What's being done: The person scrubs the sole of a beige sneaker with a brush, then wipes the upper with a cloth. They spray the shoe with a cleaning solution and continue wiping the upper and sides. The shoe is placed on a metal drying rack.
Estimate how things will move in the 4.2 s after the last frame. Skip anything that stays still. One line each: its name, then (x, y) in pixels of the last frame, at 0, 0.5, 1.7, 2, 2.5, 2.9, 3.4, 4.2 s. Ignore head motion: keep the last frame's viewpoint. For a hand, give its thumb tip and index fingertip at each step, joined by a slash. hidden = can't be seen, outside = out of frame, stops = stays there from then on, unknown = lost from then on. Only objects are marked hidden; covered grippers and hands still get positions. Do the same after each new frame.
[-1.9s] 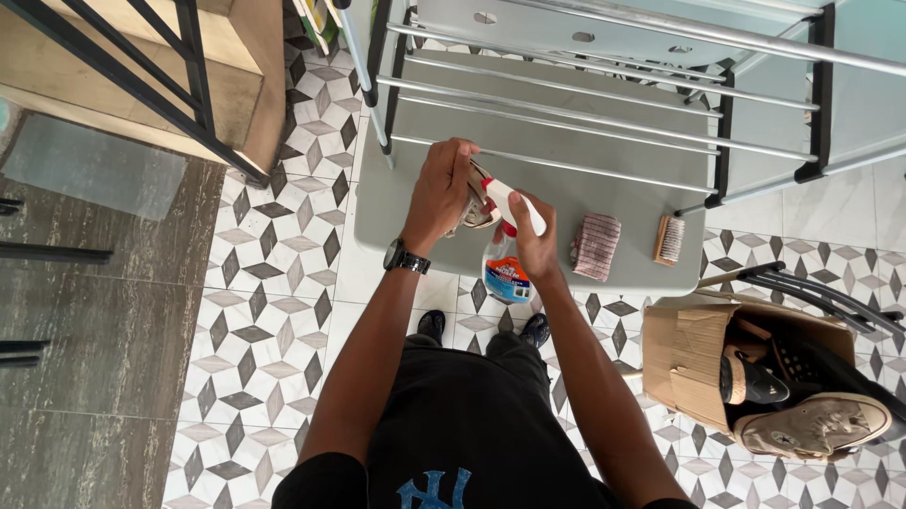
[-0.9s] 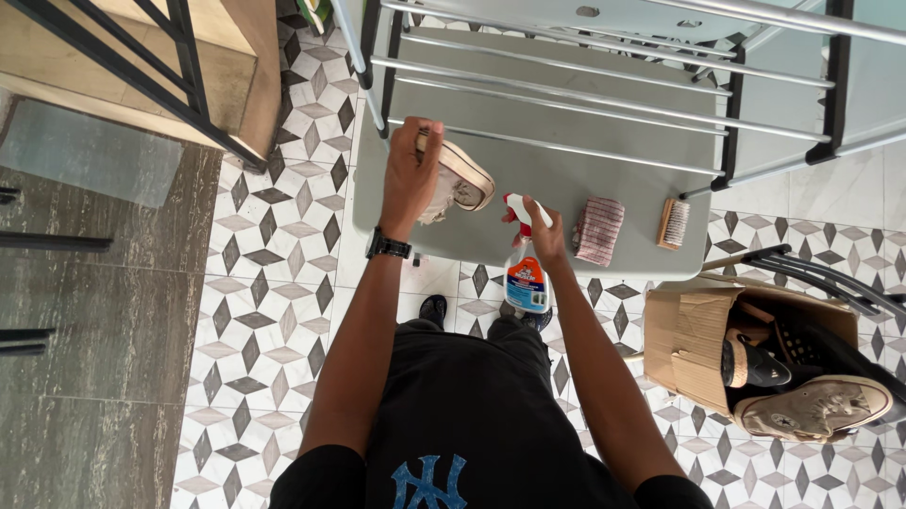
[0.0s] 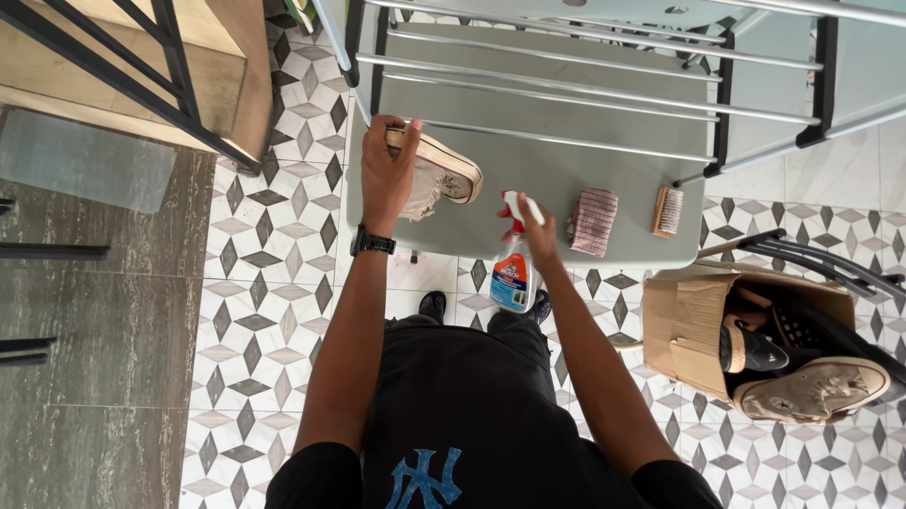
beige high-top sneaker: (433, 173) (455, 174) (479, 169) (480, 171) (478, 173) (512, 191) (559, 209) (615, 277)
spray bottle of cleaner: (514, 263) (617, 238) (723, 155) (713, 163) (735, 171) stops
left hand: (417, 122)/(403, 129) (456, 127)/(432, 116) (492, 139)/(478, 110) (498, 152)/(476, 111) (488, 143)/(463, 109) (518, 125)/(513, 105) (491, 146)/(497, 151) (587, 315)/(566, 264)
right hand: (522, 196)/(509, 199) (645, 209)/(652, 207) (776, 114)/(807, 113) (760, 134)/(828, 128) (544, 252)/(563, 233) (603, 265)/(573, 217) (661, 267)/(644, 227) (651, 235)/(670, 207)

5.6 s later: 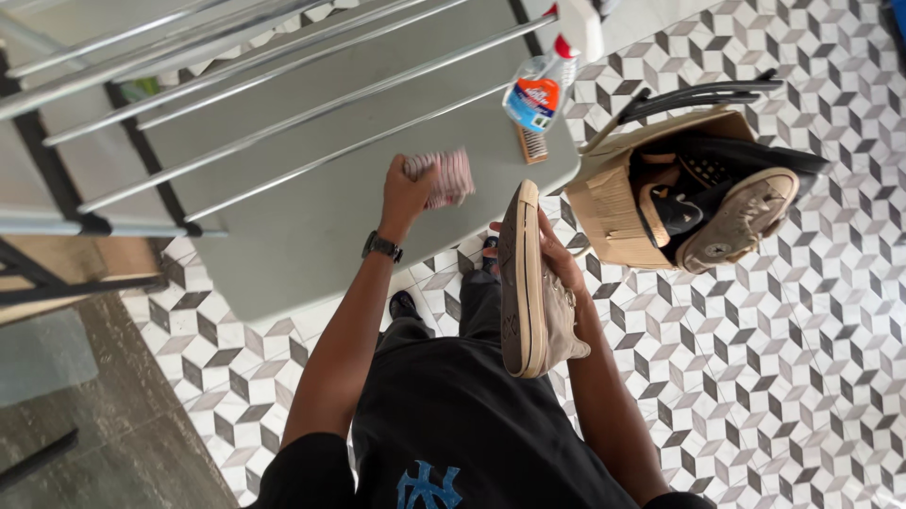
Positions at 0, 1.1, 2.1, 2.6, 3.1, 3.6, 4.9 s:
beige high-top sneaker: (535, 286) (491, 318) (479, 320) (468, 294) (454, 334) (393, 272) (449, 210)
pink striped cloth: (443, 178) (429, 234) (405, 299) (401, 272) (434, 288) (426, 258) (350, 261)
left hand: (437, 169)/(421, 169) (450, 235)/(457, 200) (417, 309)/(430, 273) (422, 293)/(425, 253) (459, 329)/(464, 287) (461, 280)/(439, 248) (381, 253)/(324, 231)
right hand: (541, 238)/(524, 196) (442, 287)/(457, 185) (433, 297)/(446, 187) (437, 253)/(451, 179) (462, 186)/(433, 219) (480, 192)/(451, 183) (552, 171)/(526, 142)

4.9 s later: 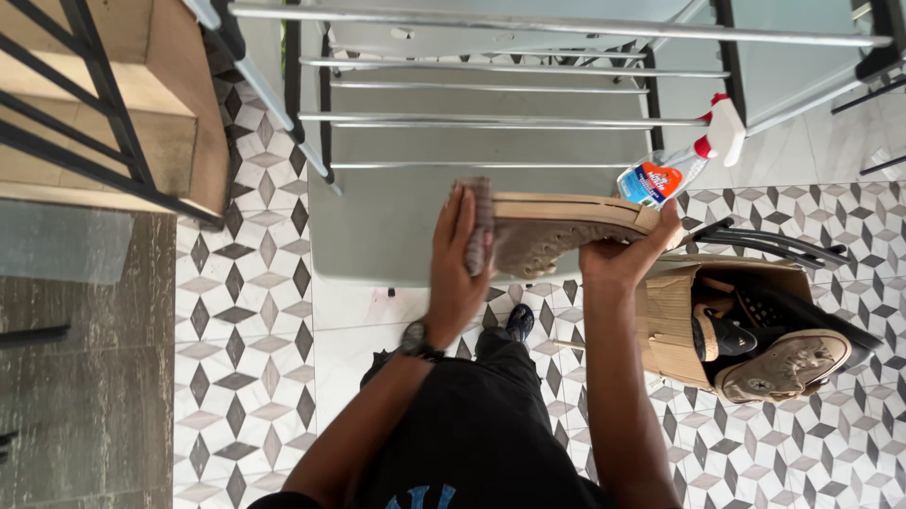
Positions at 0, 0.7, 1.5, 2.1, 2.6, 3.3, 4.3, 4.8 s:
beige high-top sneaker: (555, 226) (542, 223) (550, 230) (545, 237) (529, 247) (532, 238) (538, 229) (538, 215)
pink striped cloth: (477, 226) (492, 221) (509, 254) (488, 261) (484, 259) (448, 269) (450, 243) (450, 228)
left hand: (494, 236)/(471, 193) (512, 240)/(492, 198) (520, 287)/(529, 255) (492, 292)/(513, 262) (484, 305)/(509, 261) (462, 298)/(473, 265) (469, 263)/(455, 217) (467, 238)/(448, 198)
right hand: (670, 213)/(638, 194) (628, 204)/(618, 187) (620, 188)/(599, 182) (626, 175)/(604, 167) (599, 179)/(583, 176) (610, 169)/(591, 165) (605, 170)/(593, 171) (613, 162)/(602, 149)

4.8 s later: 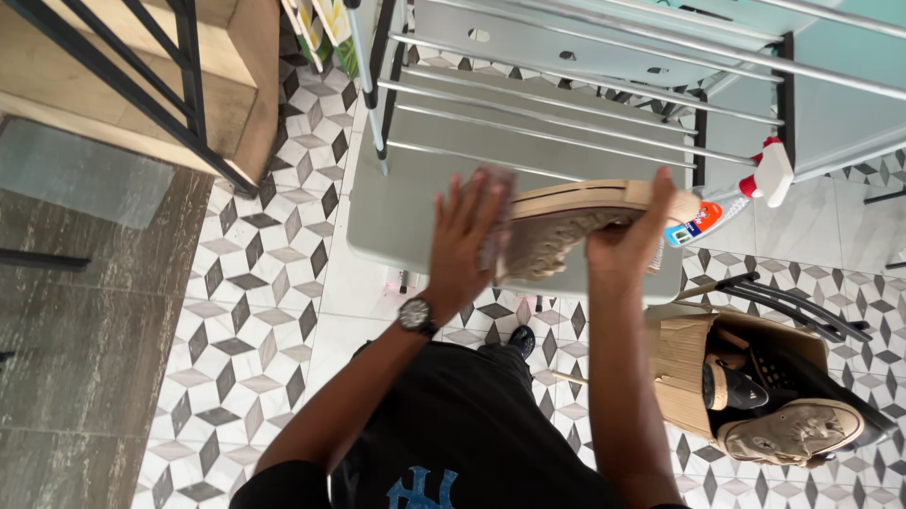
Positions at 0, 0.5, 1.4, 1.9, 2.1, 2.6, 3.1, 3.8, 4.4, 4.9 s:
beige high-top sneaker: (578, 219) (571, 222) (570, 227) (545, 238) (544, 233) (558, 240) (555, 233) (557, 241) stops
pink striped cloth: (493, 216) (526, 229) (493, 226) (443, 220) (444, 229) (448, 242) (491, 239) (472, 249) (492, 242) (521, 241)
left hand: (505, 230)/(498, 186) (541, 270)/(540, 213) (504, 260)/(500, 216) (452, 232)/(432, 193) (461, 237)/(429, 201) (457, 249)/(452, 223) (493, 267)/(506, 224) (485, 279)/(493, 240) (505, 273)/(513, 237) (530, 280)/(540, 236)
right hand: (662, 175)/(648, 166) (644, 181)/(632, 178) (649, 183)/(630, 177) (648, 202)/(631, 191) (646, 195)/(631, 196) (675, 196)/(649, 198) (631, 187)/(617, 188) (643, 183)/(629, 185) (625, 201)/(618, 197) (596, 207)/(606, 203)

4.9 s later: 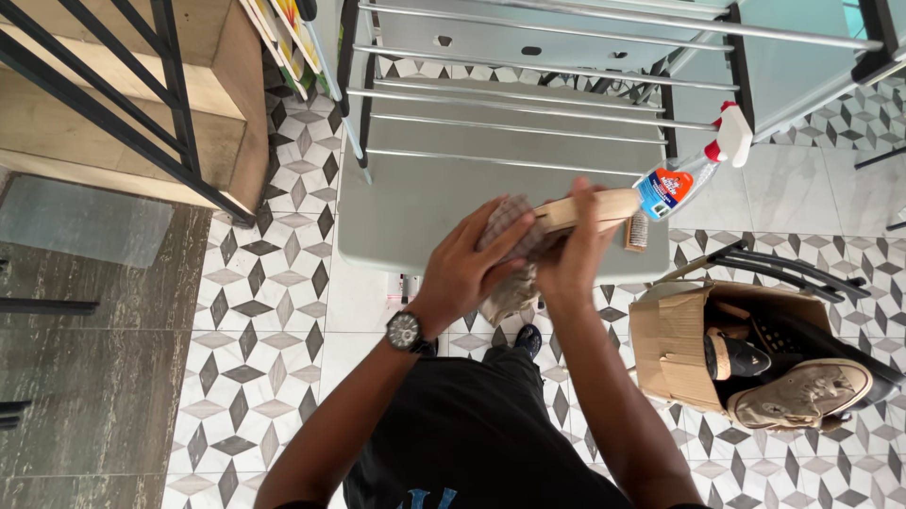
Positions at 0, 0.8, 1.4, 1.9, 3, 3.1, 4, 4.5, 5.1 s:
beige high-top sneaker: (546, 233) (550, 241) (550, 235) (548, 230) (526, 218) (523, 221) (525, 218) (534, 218) (542, 220)
pink striped cloth: (512, 230) (516, 236) (491, 233) (509, 230) (494, 200) (494, 203) (496, 206) (500, 221) (471, 249)
left hand: (526, 269)/(530, 222) (527, 267)/(534, 222) (502, 266)/(509, 224) (512, 262)/(507, 215) (507, 230)/(499, 183) (502, 234)/(496, 188) (506, 237)/(498, 193) (505, 258)/(507, 215) (481, 276)/(482, 234)
right hand: (581, 191)/(593, 189) (594, 187)/(600, 186) (619, 170)/(619, 172) (610, 168)/(606, 173) (533, 174)/(556, 168) (525, 172)/(550, 166) (542, 164)/(565, 158) (565, 164)/(578, 161) (613, 153)/(605, 149)

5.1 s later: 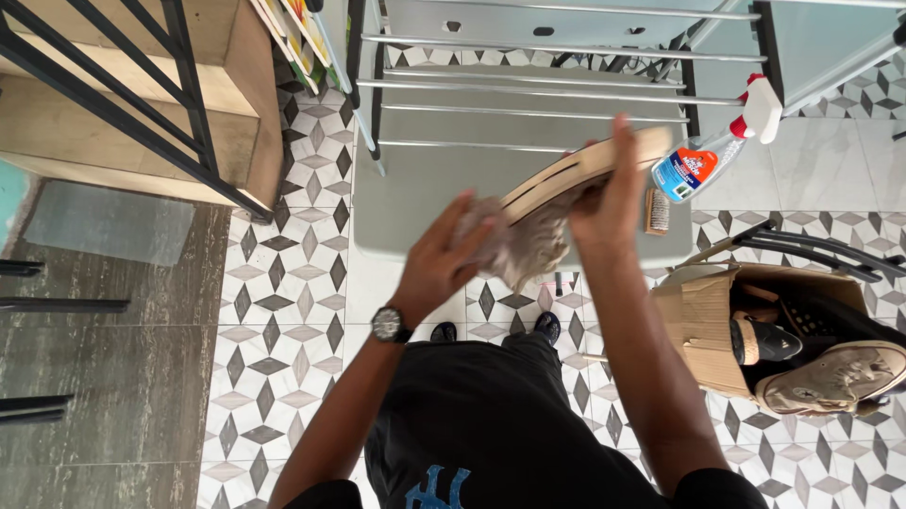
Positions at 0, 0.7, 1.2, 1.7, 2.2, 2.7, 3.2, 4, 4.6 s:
beige high-top sneaker: (555, 202) (545, 198) (544, 202) (560, 200) (566, 217) (576, 213) (576, 210) (551, 244) (544, 214)
pink striped cloth: (483, 233) (461, 226) (452, 206) (477, 210) (482, 212) (474, 213) (531, 216) (537, 182) (513, 178)
left hand: (494, 261)/(494, 218) (475, 241)/(474, 210) (467, 222)/(460, 184) (490, 230)/(486, 194) (491, 234)/(488, 199) (484, 234)/(480, 201) (547, 248)/(552, 209) (552, 219)/(553, 171) (529, 208)/(526, 158)
right hand: (628, 129)/(620, 126) (605, 133)/(617, 129) (638, 141)/(623, 140) (641, 141)/(621, 141) (658, 163)/(640, 166) (687, 155)/(669, 157) (635, 163)/(629, 159) (578, 180)/(560, 154) (537, 195)/(550, 147)

